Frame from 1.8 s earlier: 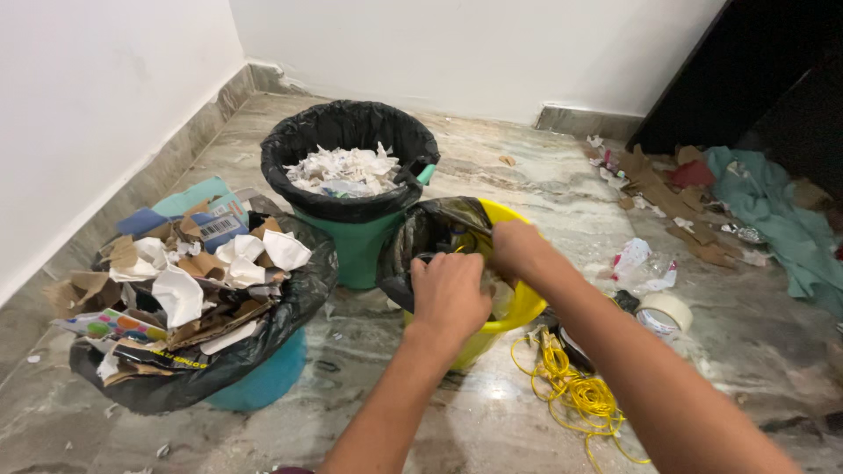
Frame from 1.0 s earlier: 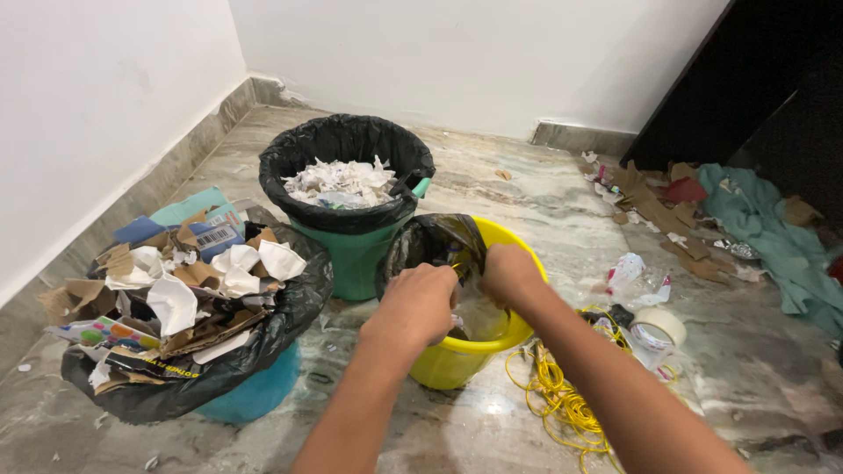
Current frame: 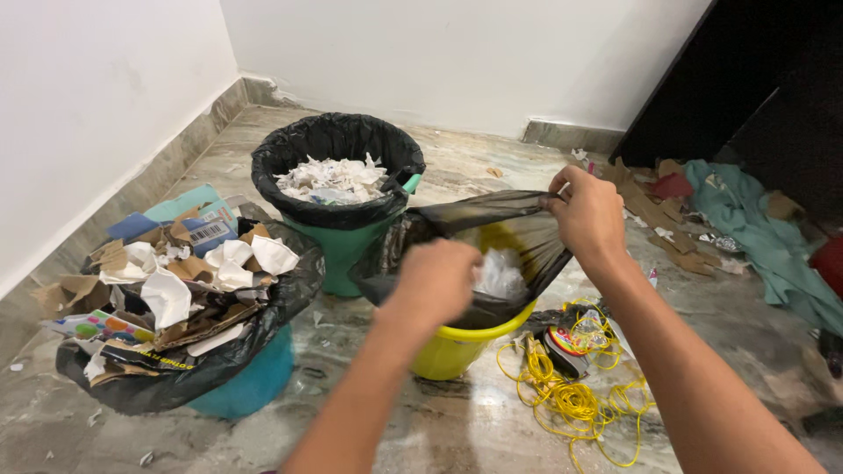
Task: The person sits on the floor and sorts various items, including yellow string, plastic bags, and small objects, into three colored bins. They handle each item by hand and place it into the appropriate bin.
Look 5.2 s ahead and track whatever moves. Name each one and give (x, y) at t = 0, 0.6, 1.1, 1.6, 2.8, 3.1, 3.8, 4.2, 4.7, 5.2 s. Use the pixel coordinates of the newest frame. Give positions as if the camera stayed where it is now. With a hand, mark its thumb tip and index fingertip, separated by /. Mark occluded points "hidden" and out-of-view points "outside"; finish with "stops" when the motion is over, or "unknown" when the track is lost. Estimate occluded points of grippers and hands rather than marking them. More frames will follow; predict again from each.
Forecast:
thin black bin liner: (468, 250) (479, 243) (503, 269) (506, 256) (516, 267) stops
yellow plastic bin: (454, 348) (454, 348) (469, 369) (475, 336) stops
large bundle of yellow string: (573, 400) (573, 400) (573, 400) (573, 400) (595, 395) (599, 390) (570, 378) (586, 374) (596, 367) (637, 324)
left hand: (470, 274)/(471, 270) (495, 352)/(476, 324) (489, 362)/(496, 329) (463, 309)/(475, 311) (586, 416)/(583, 403) (594, 393)/(585, 351) (556, 360)/(560, 357) (580, 370)/(576, 359) (579, 377)/(577, 389) (616, 321)/(615, 327)
right hand: (542, 201)/(557, 190) (477, 300)/(471, 295) (482, 340)/(474, 324) (547, 328)/(542, 303) (609, 411)/(604, 404) (621, 384)/(626, 372) (588, 396)/(585, 353) (596, 382)/(596, 368) (612, 374)/(615, 364) (633, 339)/(635, 319)

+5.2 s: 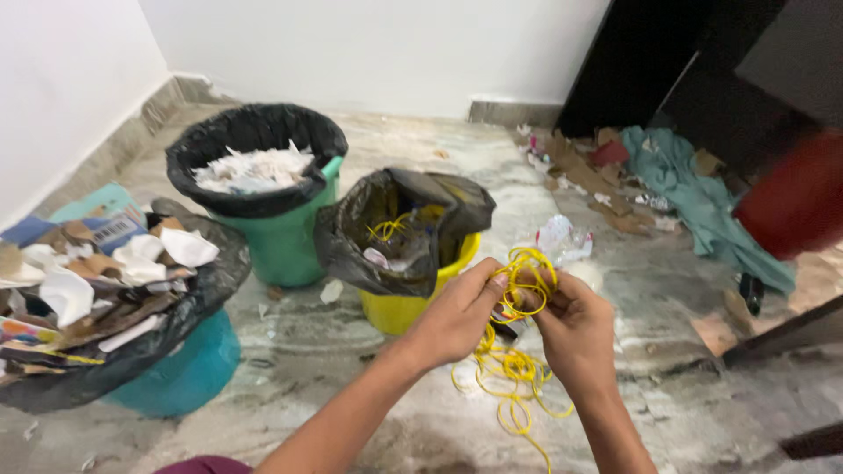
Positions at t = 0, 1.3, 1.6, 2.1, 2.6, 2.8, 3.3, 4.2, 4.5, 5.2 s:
thin black bin liner: (402, 228) (424, 229) (416, 223) (429, 229) (415, 230) (399, 223) (399, 223) (399, 223) (399, 223) (394, 212)
large bundle of yellow string: (524, 282) (410, 247) (395, 244) stops
small coil of yellow string: hidden (476, 337) (476, 337) (476, 337) (476, 337) (476, 337) (491, 328) (473, 258) (410, 213) (400, 237)
left hand: (500, 280)/(505, 287) (395, 245)/(398, 237) (372, 252)/(363, 236) (384, 240)/(380, 235) (486, 285)/(484, 284) (486, 334)/(482, 330) (466, 344)/(467, 333) (470, 256)/(471, 248) (395, 213)/(387, 191) (440, 317)/(450, 308)
right hand: (520, 296)/(522, 278) (405, 265)/(398, 246) (413, 263)/(412, 254) (417, 269)/(431, 259) (510, 266)/(515, 265) (497, 331)/(496, 325) (501, 335)/(505, 332) (493, 260)/(493, 239) (429, 204)/(429, 187) (412, 230)/(417, 226)

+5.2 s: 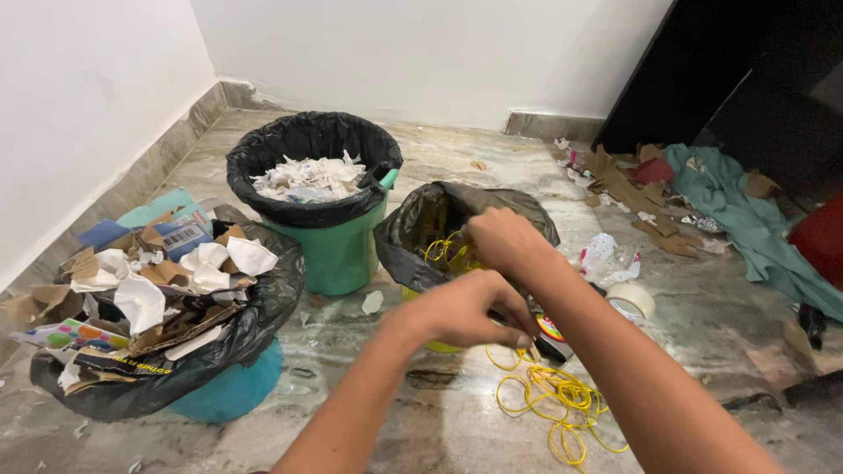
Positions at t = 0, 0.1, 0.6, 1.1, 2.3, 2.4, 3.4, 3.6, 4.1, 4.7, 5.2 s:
thin black bin liner: (454, 226) (460, 229) (469, 249) (466, 252) (476, 249) (476, 249) (476, 249) (476, 249) (476, 249) (467, 232) (461, 246)
small coil of yellow string: (464, 253) (467, 251) (481, 263) (481, 263) hidden hidden hidden hidden hidden hidden hidden
tangled hank of yellow string: (569, 391) (569, 391) (569, 391) (569, 391) (590, 395) (590, 395) (577, 359) (583, 334) (463, 205) (472, 264) (478, 268)
left hand: (520, 343)/(529, 334) (509, 317)/(512, 310) (456, 279)/(406, 210) (421, 225)/(410, 211) (541, 405)/(546, 376) (542, 414)/(547, 380) (595, 353)/(595, 334) (605, 327)/(597, 328) (456, 198)/(473, 205) (483, 282)/(480, 257) (464, 298)/(467, 299)
right hand: (476, 246)/(480, 241) (477, 265)/(466, 244) (523, 222)/(527, 208) (494, 194)/(494, 192) (596, 403)/(602, 388) (595, 405)/(601, 384) (601, 377)/(599, 364) (602, 355)/(602, 341) (480, 222)/(476, 202) (528, 256)/(535, 232) (511, 317)/(513, 290)

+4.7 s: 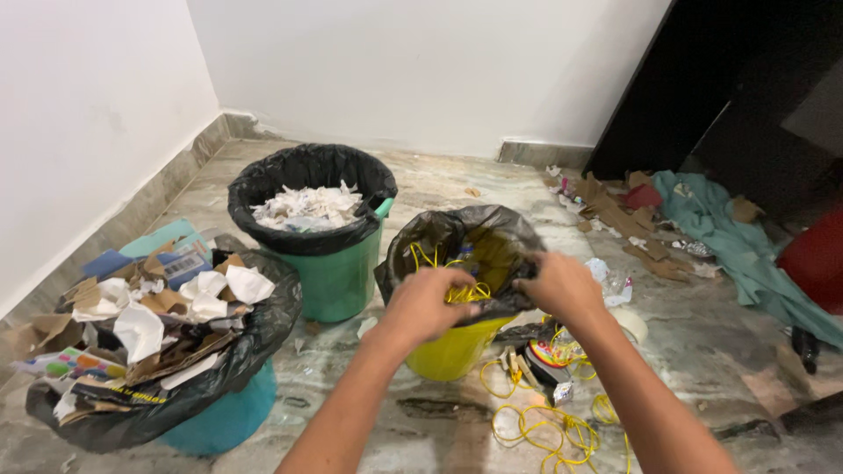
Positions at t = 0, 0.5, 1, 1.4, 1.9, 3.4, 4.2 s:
thin black bin liner: (461, 261) (455, 274) (452, 276) (452, 276) (452, 276) (455, 269) (455, 269)
small silver foil scrap: (562, 392) (562, 392) (562, 392) (562, 392) (584, 406) hidden hidden
left hand: (475, 312)/(472, 287) (458, 328)/(460, 329) (587, 388)/(551, 387) (543, 416)/(542, 393) (511, 410)/(517, 386) (452, 300)/(451, 294) (529, 381)/(524, 361)
right hand: (520, 285)/(527, 261) (506, 345)/(507, 318) (554, 390)/(552, 379) (617, 414)/(613, 399) (590, 417)/(586, 391) (477, 306)/(464, 301) (571, 356)/(566, 342)

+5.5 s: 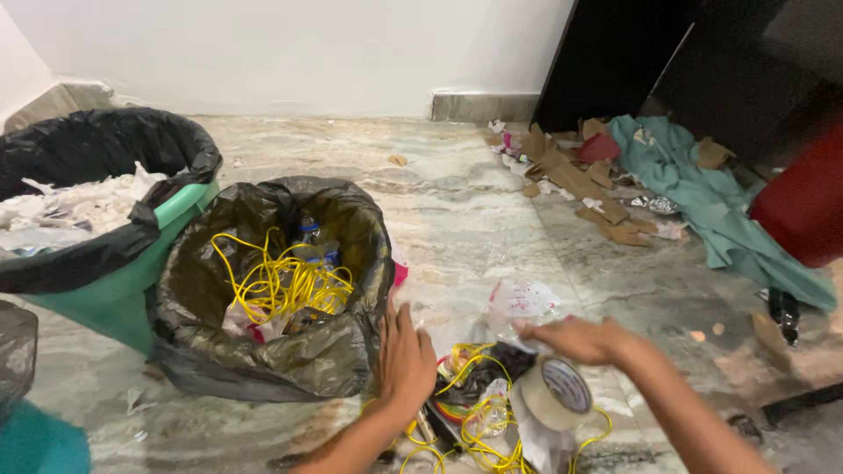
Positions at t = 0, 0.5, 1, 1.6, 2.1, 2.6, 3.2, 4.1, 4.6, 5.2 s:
clear plastic bag with pink stripe: (398, 274) (392, 232) (444, 284) (405, 393) (373, 434) (403, 448) outside outside outside outside
clear plastic bag with white and pink label: (524, 307) (521, 298) (525, 344) (380, 435) hidden hidden hidden hidden hidden hidden
left hand: (423, 331)/(404, 301) (415, 271)/(382, 251) (422, 319)/(416, 319) outside/(378, 469) outside/(318, 468) (297, 464)/(296, 451) outside/(288, 451) outside outside/(326, 457) outside/(256, 461)
right hand: (519, 331)/(526, 336) (489, 293)/(494, 252) (489, 332)/(493, 323) (392, 377)/(404, 330) (378, 445)/(393, 428) (384, 427)/(395, 405) outside/(354, 454) outside outside outside

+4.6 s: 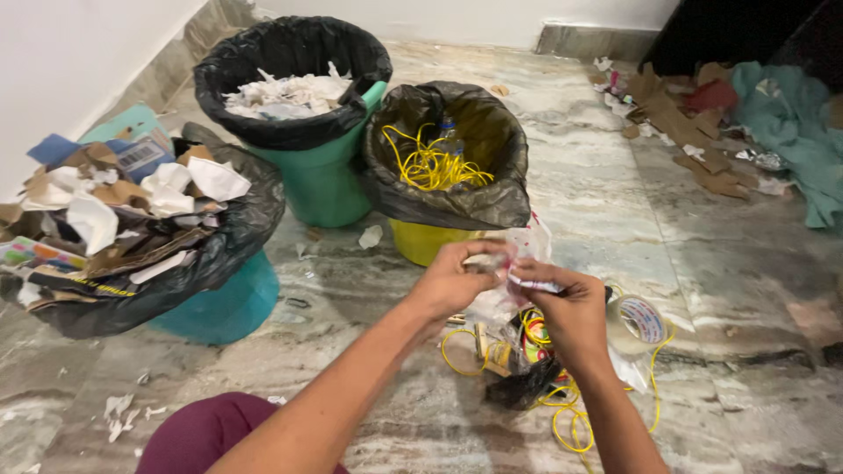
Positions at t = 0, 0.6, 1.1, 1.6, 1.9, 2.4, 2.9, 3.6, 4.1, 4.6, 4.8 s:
thin black bin liner: (445, 155) (445, 155) (445, 155) (458, 117) (449, 122) (444, 139) stops
clear plastic bag with pink stripe: (514, 276) (503, 260) (507, 245) hidden hidden hidden hidden hidden hidden hidden hidden
clear plastic bag with white and pink label: (529, 241) (529, 241) (529, 241) (529, 241) (529, 241) (541, 252) (537, 246) (541, 285) (572, 302) (524, 269) (536, 265)
left hand: (509, 280)/(517, 253) (486, 248)/(491, 237) (492, 237)/(510, 203) (404, 153)/(400, 151) (406, 145)/(404, 140) (515, 231)/(518, 219) (531, 273)/(509, 219) (546, 305)/(551, 292) (557, 292)/(573, 277) (509, 268)/(518, 265) (517, 267)/(525, 265)
right hand: (523, 290)/(518, 270) (522, 274)/(508, 251) (529, 224)/(535, 209) (419, 153)/(417, 150) (430, 172)/(429, 169) (523, 246)/(530, 227) (557, 254)/(556, 238) (558, 328)/(563, 278) (586, 305)/(587, 300) (535, 300)/(534, 268) (531, 291)/(537, 263)

